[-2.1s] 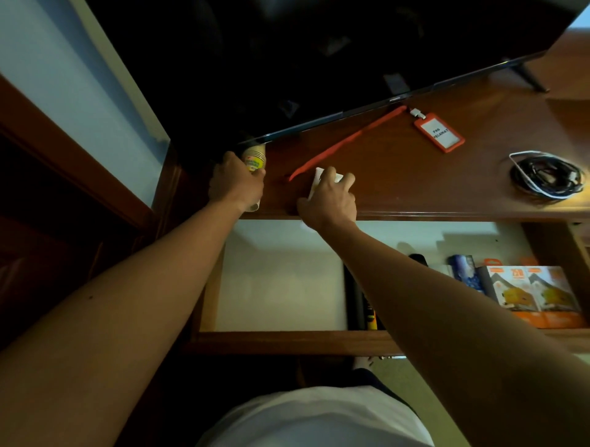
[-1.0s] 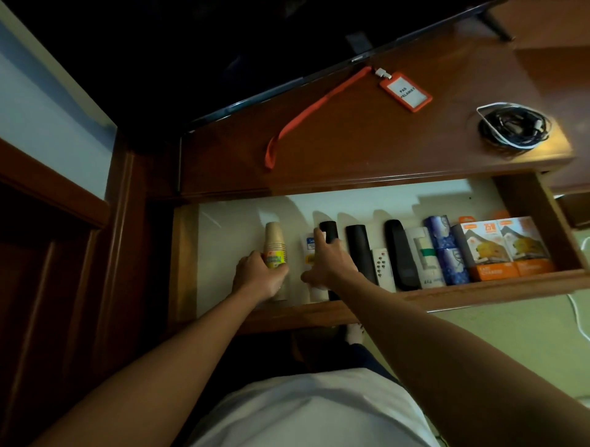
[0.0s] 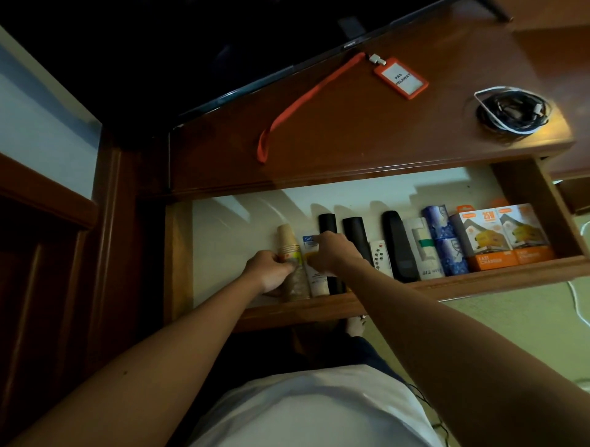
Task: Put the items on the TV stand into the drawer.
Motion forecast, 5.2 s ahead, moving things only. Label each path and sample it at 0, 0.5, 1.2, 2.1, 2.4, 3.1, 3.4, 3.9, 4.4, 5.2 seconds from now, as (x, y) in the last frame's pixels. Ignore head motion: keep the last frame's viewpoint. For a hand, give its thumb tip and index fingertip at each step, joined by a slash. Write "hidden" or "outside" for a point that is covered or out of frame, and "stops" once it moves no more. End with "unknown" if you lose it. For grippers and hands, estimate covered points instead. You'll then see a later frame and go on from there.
wrapped stack of small brown paper cups: (292, 260) (292, 260) (292, 259) (303, 283) stops
coiled black and white cables: (512, 112) (512, 112) (512, 112) (512, 112) (512, 112) (511, 110) (505, 110) (490, 125) (496, 139) (438, 196)
left hand: (297, 262)/(290, 268) (297, 264)/(292, 271) (299, 264)/(289, 266) (353, 177)/(351, 165) (388, 154)/(387, 138) (429, 134)/(408, 108) (429, 134)/(408, 108) (429, 135)/(408, 108) (428, 134)/(407, 109) (417, 138)/(401, 114)
right hand: (313, 258)/(315, 245) (309, 259)/(314, 245) (313, 264)/(314, 249) (384, 181)/(379, 176) (457, 137)/(454, 134) (529, 107)/(554, 120) (530, 115)/(544, 116) (524, 128)/(532, 122) (534, 145)/(537, 145) (471, 192)/(468, 190)

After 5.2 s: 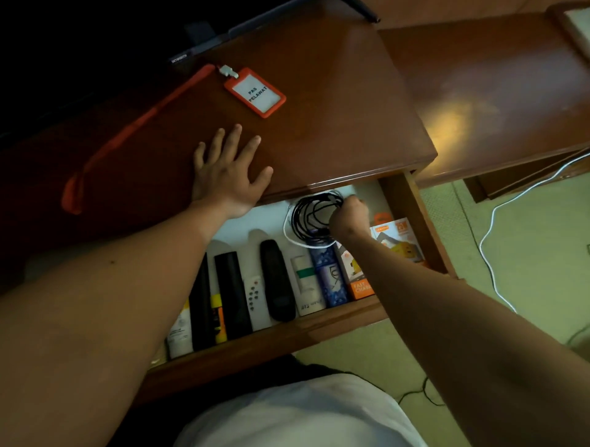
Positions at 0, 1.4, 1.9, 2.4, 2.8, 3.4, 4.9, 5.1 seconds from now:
coiled black and white cables: (315, 219) (333, 198) (346, 201) (348, 202) (334, 217) stops
red badge holder with lanyard: (254, 92) (254, 92) (254, 92) (254, 92) (254, 92) (254, 92) (205, 187) (190, 176)
left hand: (267, 166)/(253, 137) (268, 168)/(254, 136) (268, 167)/(254, 135) (268, 167)/(254, 137) (263, 168)/(248, 138) (236, 169)/(212, 138) (172, 200)/(184, 178) (168, 198)/(183, 191)
right hand: (345, 213)/(347, 209) (312, 191)/(341, 182) (316, 208)/(339, 186) (319, 206)/(345, 191) (307, 192)/(310, 184) (255, 130)/(259, 105) (209, 201)/(202, 194) (194, 188)/(191, 181)

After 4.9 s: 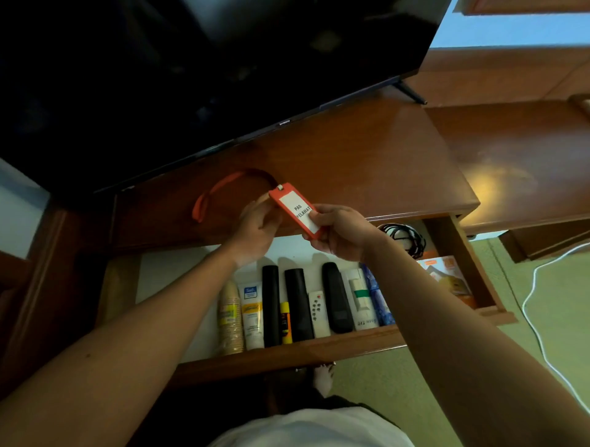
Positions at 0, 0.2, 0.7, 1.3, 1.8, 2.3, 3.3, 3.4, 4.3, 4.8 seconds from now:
red badge holder with lanyard: (298, 209) (289, 201) (271, 205) (263, 236) (268, 215) (263, 268) (263, 234) (263, 240) (265, 271) (285, 289)
left hand: (282, 214)/(289, 200) (283, 211)/(291, 207) (263, 225)/(264, 236) (241, 209)/(246, 224) (258, 237)/(263, 247) (248, 240)/(253, 238) (263, 254)/(267, 256) (260, 248)/(265, 247) (258, 265)/(262, 244) (270, 285)/(272, 281)
right hand: (311, 215)/(302, 212) (302, 205)/(296, 202) (287, 197)/(284, 181) (276, 230)/(264, 222) (285, 205)/(282, 195) (277, 248)/(266, 245) (281, 223)/(277, 215) (277, 228)/(270, 222) (274, 256)/(267, 256) (279, 274)/(282, 276)

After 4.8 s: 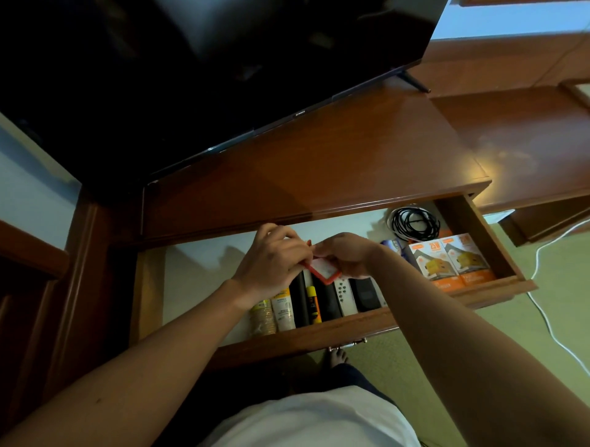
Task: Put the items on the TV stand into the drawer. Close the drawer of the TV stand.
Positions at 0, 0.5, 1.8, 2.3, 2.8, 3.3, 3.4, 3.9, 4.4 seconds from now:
red badge holder with lanyard: (320, 267) (330, 249) (314, 243) (324, 239) stops
wooden TV stand drawer: (323, 285) (323, 285) (323, 285) (323, 285) (323, 285) (327, 279) (326, 279) (328, 278) (324, 268)
left hand: (305, 264)/(308, 260) (293, 248)/(302, 236) (289, 212)/(274, 187) (289, 213)/(273, 188) (311, 274)/(295, 251) (330, 341)/(302, 304) (330, 343)/(301, 303) (330, 342)/(290, 298) (323, 327)/(281, 281)
right hand: (312, 255)/(312, 258) (334, 238)/(330, 234) (319, 241)/(309, 230) (332, 246)/(333, 228) (368, 267)/(360, 246) (389, 327)/(379, 288) (390, 333)/(384, 287) (391, 328)/(392, 283) (382, 314)/(390, 269)

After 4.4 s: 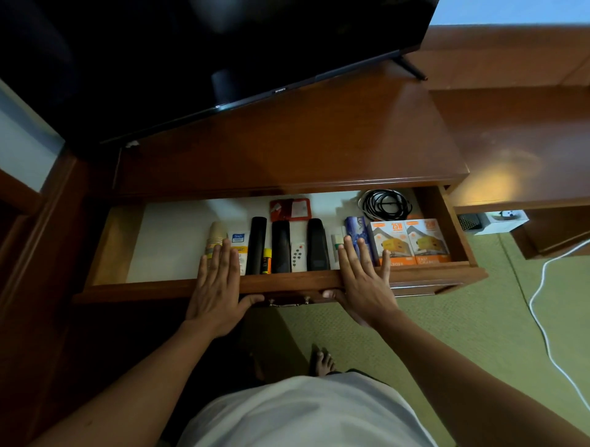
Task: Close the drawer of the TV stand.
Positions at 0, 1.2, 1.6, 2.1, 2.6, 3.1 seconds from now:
wooden TV stand drawer: (281, 242) (279, 217) (281, 213) (283, 212) (281, 208) (282, 207)
left hand: (263, 293)/(231, 247) (264, 229)/(239, 194) (262, 224)/(243, 184) (265, 213)/(247, 164) (262, 204)/(247, 165) (253, 199)/(250, 161)
right hand: (324, 289)/(343, 250) (315, 228)/(333, 186) (312, 219)/(331, 173) (313, 213)/(324, 162) (311, 201)/(323, 159) (320, 194)/(320, 158)

